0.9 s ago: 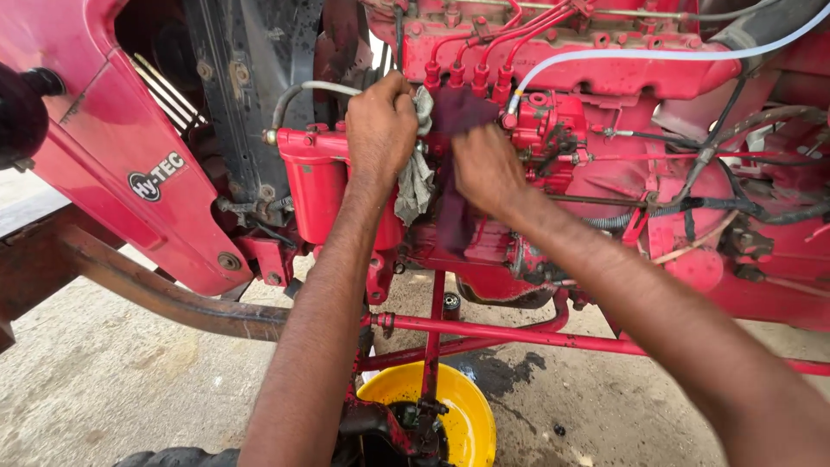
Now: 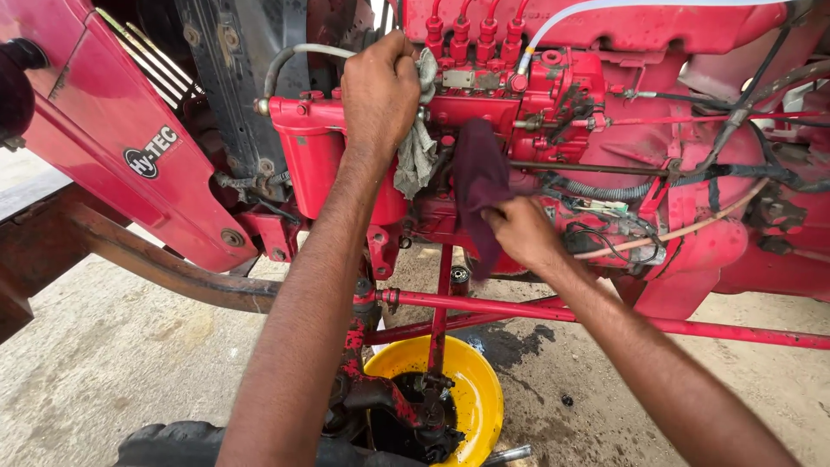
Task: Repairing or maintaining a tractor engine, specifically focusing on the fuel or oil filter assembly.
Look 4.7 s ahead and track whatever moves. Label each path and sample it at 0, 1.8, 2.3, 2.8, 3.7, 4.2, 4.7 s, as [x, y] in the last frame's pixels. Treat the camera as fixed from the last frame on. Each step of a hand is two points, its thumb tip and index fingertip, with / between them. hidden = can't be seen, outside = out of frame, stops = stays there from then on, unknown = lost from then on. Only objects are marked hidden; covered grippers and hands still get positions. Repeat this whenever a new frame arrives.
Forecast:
maroon cloth rag: [481, 185] [480, 245] [448, 241] [445, 356] [432, 383] [426, 395] [475, 350]
grey cloth rag: [416, 140] hidden hidden [461, 213] [456, 315] stops
right hand: [488, 211]/[485, 206] [483, 232]/[481, 212] [472, 217]/[475, 212] [439, 360]/[426, 341] [425, 364]/[422, 342] [442, 404]/[427, 384] [470, 340]/[465, 326]

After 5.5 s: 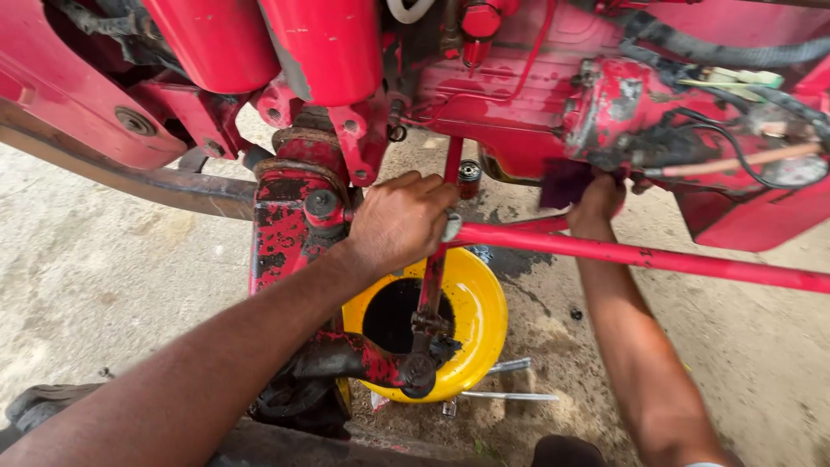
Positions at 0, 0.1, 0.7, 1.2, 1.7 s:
maroon cloth rag: [565, 183] [546, 175] [528, 146] [426, 123] [428, 107]
left hand: [437, 214]/[444, 203] [438, 211]/[448, 200] [438, 213]/[446, 199] [440, 212]/[449, 196] [441, 210]/[458, 189]
right hand: [603, 156]/[615, 147] [600, 145]/[605, 142] [544, 155]/[573, 141] [430, 121]/[432, 99] [407, 137]/[425, 113]

